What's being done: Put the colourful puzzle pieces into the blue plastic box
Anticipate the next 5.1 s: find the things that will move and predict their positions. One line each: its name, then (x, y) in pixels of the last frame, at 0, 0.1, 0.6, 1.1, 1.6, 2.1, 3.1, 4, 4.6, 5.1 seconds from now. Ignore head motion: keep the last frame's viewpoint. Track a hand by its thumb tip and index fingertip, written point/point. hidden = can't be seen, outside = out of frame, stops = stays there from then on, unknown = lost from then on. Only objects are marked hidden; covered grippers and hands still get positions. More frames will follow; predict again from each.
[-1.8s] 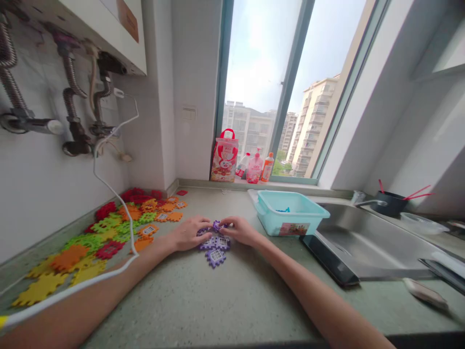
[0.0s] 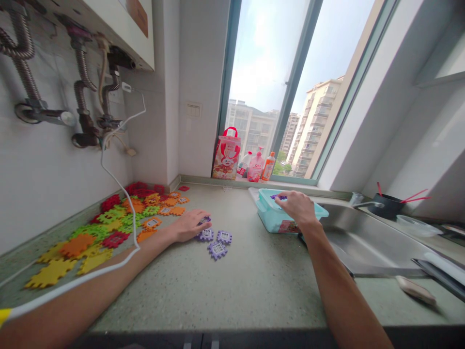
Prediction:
purple puzzle piece: (225, 237) (225, 237) (225, 237) (225, 234) (219, 248) (218, 246) hidden hidden hidden hidden
right hand: (276, 198)/(279, 198) (277, 198)/(279, 197) (254, 199)/(250, 192) (229, 242)/(223, 234) (227, 257)/(215, 250) (222, 256)/(212, 244) (273, 190)/(279, 181) (209, 246)/(199, 238) (213, 243)/(205, 233) (220, 235)/(220, 233)

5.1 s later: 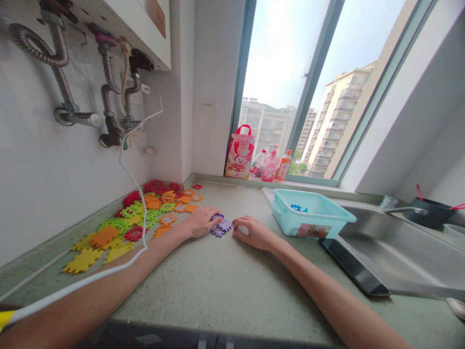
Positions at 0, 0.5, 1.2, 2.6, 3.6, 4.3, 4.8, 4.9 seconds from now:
purple puzzle piece: (218, 230) (218, 230) (230, 228) (297, 202) (297, 203) hidden hidden hidden
purple puzzle piece: (218, 216) (218, 216) (219, 221) (219, 221) (220, 220) (221, 221) (232, 233) (234, 232)
left hand: (222, 219)/(221, 214) (210, 223)/(217, 218) (224, 232)/(223, 224) (222, 241)/(222, 224) (222, 240)/(222, 223) (225, 239)/(224, 226) (228, 241)/(238, 232) (227, 242)/(237, 233)
right hand: (234, 234)/(233, 233) (232, 236)/(226, 221) (236, 228)/(234, 221) (294, 200)/(300, 199) (293, 202)/(299, 206) (264, 204)/(259, 196) (236, 236)/(235, 228) (234, 241)/(234, 229)

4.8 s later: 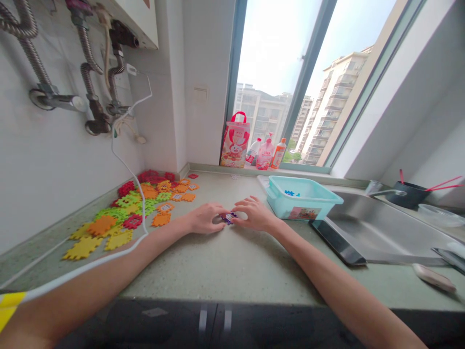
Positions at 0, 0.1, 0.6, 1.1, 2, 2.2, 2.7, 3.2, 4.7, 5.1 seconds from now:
purple puzzle piece: (228, 218) (230, 217) (248, 195) (295, 181) hidden hidden hidden hidden hidden hidden
left hand: (225, 225)/(233, 217) (223, 227)/(233, 218) (219, 215)/(227, 206) (207, 207)/(201, 205) (213, 212)/(220, 207) (199, 203)/(205, 194) (128, 239)/(138, 213) (174, 226)/(179, 203) (189, 205)/(186, 191) (172, 189)/(172, 186)
right hand: (231, 221)/(231, 213) (230, 225)/(230, 214) (246, 200)/(244, 192) (290, 178)/(294, 179) (234, 219)/(230, 213) (237, 215)/(233, 208) (229, 223)/(225, 217) (228, 226)/(224, 216) (223, 226)/(217, 210) (211, 211)/(208, 204)

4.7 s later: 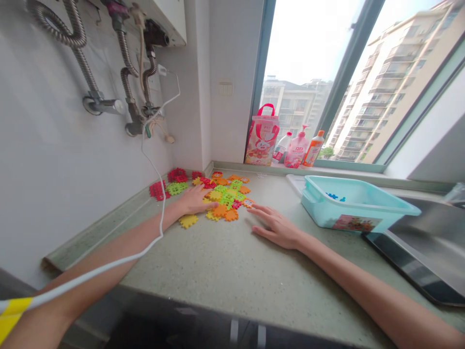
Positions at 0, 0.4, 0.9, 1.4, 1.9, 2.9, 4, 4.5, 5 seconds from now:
left hand: (216, 204)/(212, 189) (200, 187)/(199, 183) (191, 187)/(181, 178) (187, 187)/(183, 183) (190, 190)/(184, 186) (186, 187)/(182, 179) (183, 188)/(180, 184) (183, 185)/(176, 174) (194, 193)/(192, 187)
right hand: (254, 230)/(247, 211) (239, 212)/(236, 204) (241, 208)/(236, 200) stops

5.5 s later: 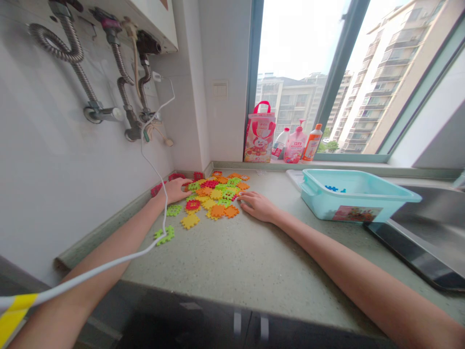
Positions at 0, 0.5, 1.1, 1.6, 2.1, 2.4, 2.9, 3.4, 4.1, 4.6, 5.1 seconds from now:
green puzzle piece: hidden hidden hidden hidden hidden (235, 203) (340, 164) hidden hidden hidden hidden
lime green puzzle piece: hidden hidden hidden hidden hidden hidden hidden (231, 209) (276, 168) (315, 167) hidden
green lattice puzzle piece: (164, 236) (164, 236) (164, 236) (164, 236) (164, 236) (164, 236) (164, 236) (164, 236) (164, 236) (165, 238) (241, 241)
green puzzle piece: (174, 210) (174, 210) (174, 210) (174, 210) (174, 210) (174, 210) (174, 210) (174, 210) (174, 210) (173, 227) (257, 239)
right hand: (242, 205)/(236, 200) (242, 205)/(236, 201) (242, 205)/(236, 200) (241, 205)/(236, 201) (234, 212)/(228, 196) (234, 209)/(230, 204) (277, 161)/(271, 165) (225, 215)/(223, 207) (267, 170)/(261, 179) (265, 174)/(263, 177) (258, 190)/(256, 182)

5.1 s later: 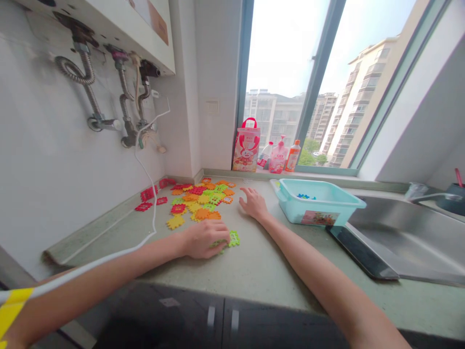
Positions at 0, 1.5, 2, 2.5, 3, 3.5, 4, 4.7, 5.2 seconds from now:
lime green puzzle piece: hidden (250, 198) (292, 177) hidden hidden hidden hidden hidden hidden
green lattice puzzle piece: (220, 241) (240, 223) (240, 223) (240, 223) (240, 223) (240, 223) (242, 223) (298, 177) hidden
green puzzle piece: (233, 238) (246, 212) (246, 212) (246, 212) (249, 213) (244, 202) (239, 220) (296, 174) hidden
green square frame puzzle piece: hidden hidden hidden hidden (229, 206) (241, 219) (241, 222) (297, 176) hidden
left hand: (224, 245)/(228, 247) (215, 198)/(209, 198) (170, 201)/(173, 197) (172, 199)/(166, 196) (228, 214)/(231, 201) (238, 229)/(240, 219) (193, 199)/(195, 200) (201, 203)/(203, 199) unknown
right hand: (240, 197)/(240, 189) (254, 199)/(249, 197) (292, 180)/(288, 168) (263, 197)/(257, 187) (252, 218)/(248, 212) (248, 210)/(244, 201) (242, 230)/(243, 226) (293, 179)/(296, 172) (281, 185)/(281, 174)

